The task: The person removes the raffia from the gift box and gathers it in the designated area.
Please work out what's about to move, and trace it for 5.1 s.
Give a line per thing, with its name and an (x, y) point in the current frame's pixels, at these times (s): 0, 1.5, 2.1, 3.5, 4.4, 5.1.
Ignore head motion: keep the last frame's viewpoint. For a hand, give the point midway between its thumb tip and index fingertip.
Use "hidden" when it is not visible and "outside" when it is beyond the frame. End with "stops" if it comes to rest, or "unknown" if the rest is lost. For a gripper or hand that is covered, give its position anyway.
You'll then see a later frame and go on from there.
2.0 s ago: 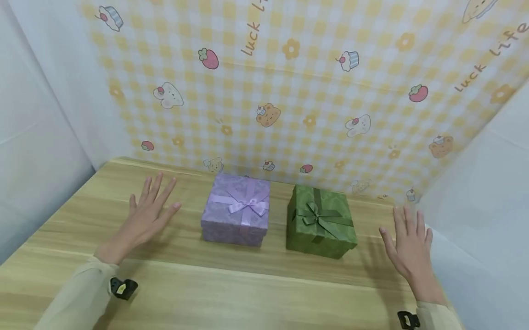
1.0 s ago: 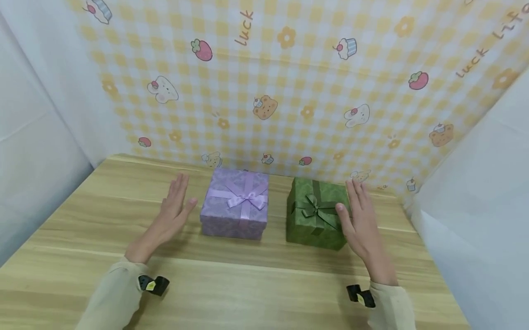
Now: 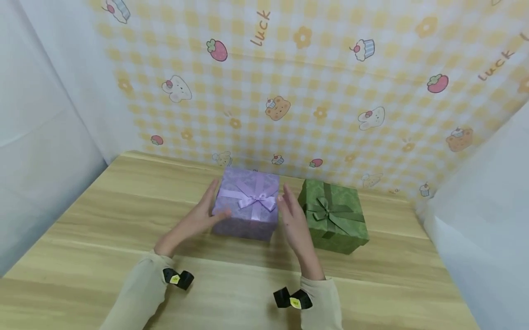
purple gift box lid with bow: (248, 194) (247, 196) (249, 194) (248, 189) (248, 185) (237, 183)
left hand: (220, 193) (225, 199) (228, 198) (225, 194) (225, 191) (211, 184)
right hand: (279, 188) (261, 208) (261, 205) (262, 201) (263, 197) (259, 197)

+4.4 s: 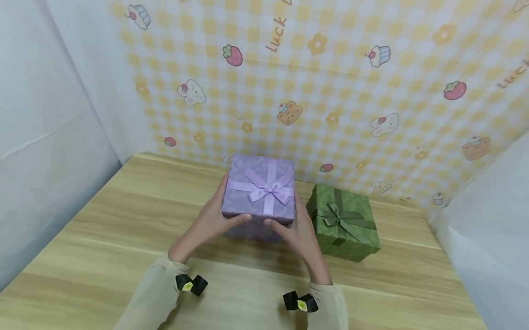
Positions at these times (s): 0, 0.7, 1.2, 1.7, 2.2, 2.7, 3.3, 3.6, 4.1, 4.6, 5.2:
purple gift box lid with bow: (260, 188) (250, 186) (232, 176) (200, 172) (186, 183) (173, 175) (193, 172) (197, 172) (188, 176) (173, 188) (180, 200)
left hand: (237, 193) (224, 186) (202, 175) (170, 168) (158, 180) (127, 177) (165, 184) (170, 187) (161, 189) (146, 207) (151, 211)
right hand: (275, 201) (271, 201) (263, 191) (239, 187) (234, 188) (219, 190) (226, 190) (226, 194) (214, 197) (198, 206) (199, 217)

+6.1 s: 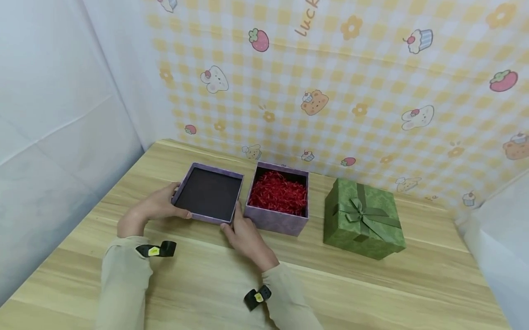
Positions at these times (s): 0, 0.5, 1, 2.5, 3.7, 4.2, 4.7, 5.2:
left hand: (182, 200) (183, 199) (180, 201) (237, 193) (287, 193) stops
right hand: (227, 212) (226, 212) (225, 213) (301, 204) (301, 203) (320, 192) (309, 173) (298, 174)

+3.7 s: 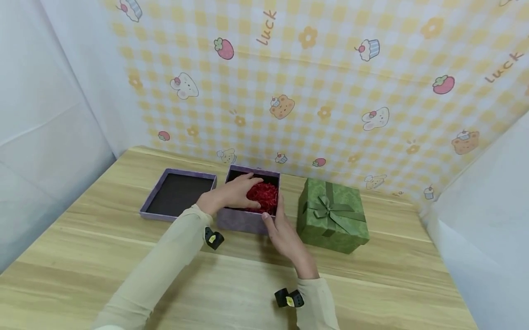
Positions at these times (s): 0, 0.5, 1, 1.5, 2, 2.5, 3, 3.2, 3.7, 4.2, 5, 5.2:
left hand: (258, 193) (260, 193) (261, 194) (261, 193) (260, 191) (258, 188) (259, 190) (260, 192) (260, 198) (260, 205) (255, 203) (255, 202)
right hand: (270, 202) (286, 190) (279, 174) (270, 175) stops

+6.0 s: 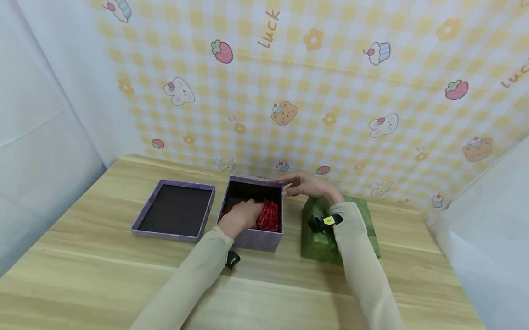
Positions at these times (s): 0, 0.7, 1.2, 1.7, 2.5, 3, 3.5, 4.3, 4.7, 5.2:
bunch of red raffia: (264, 216) (265, 215) (263, 209) (264, 200) (260, 188) (260, 208) (253, 259) (246, 289) (245, 290) (242, 288)
left hand: (259, 217) (261, 216) (260, 204) (263, 194) (260, 177) (264, 202) (262, 252) (254, 287) (254, 285) (249, 283)

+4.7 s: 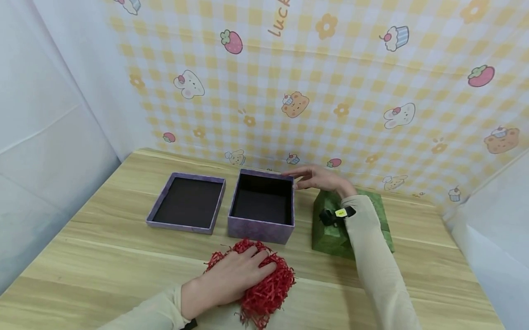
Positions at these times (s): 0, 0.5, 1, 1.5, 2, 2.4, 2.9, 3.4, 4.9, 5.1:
left hand: (265, 277) (260, 275) (264, 273) (260, 279) (260, 276) (261, 276) (255, 273) (268, 258) (336, 220) (332, 219)
right hand: (285, 181) (284, 182) (285, 181) (283, 177) (285, 174) (294, 173) (328, 179) (380, 200) (379, 229) (374, 227)

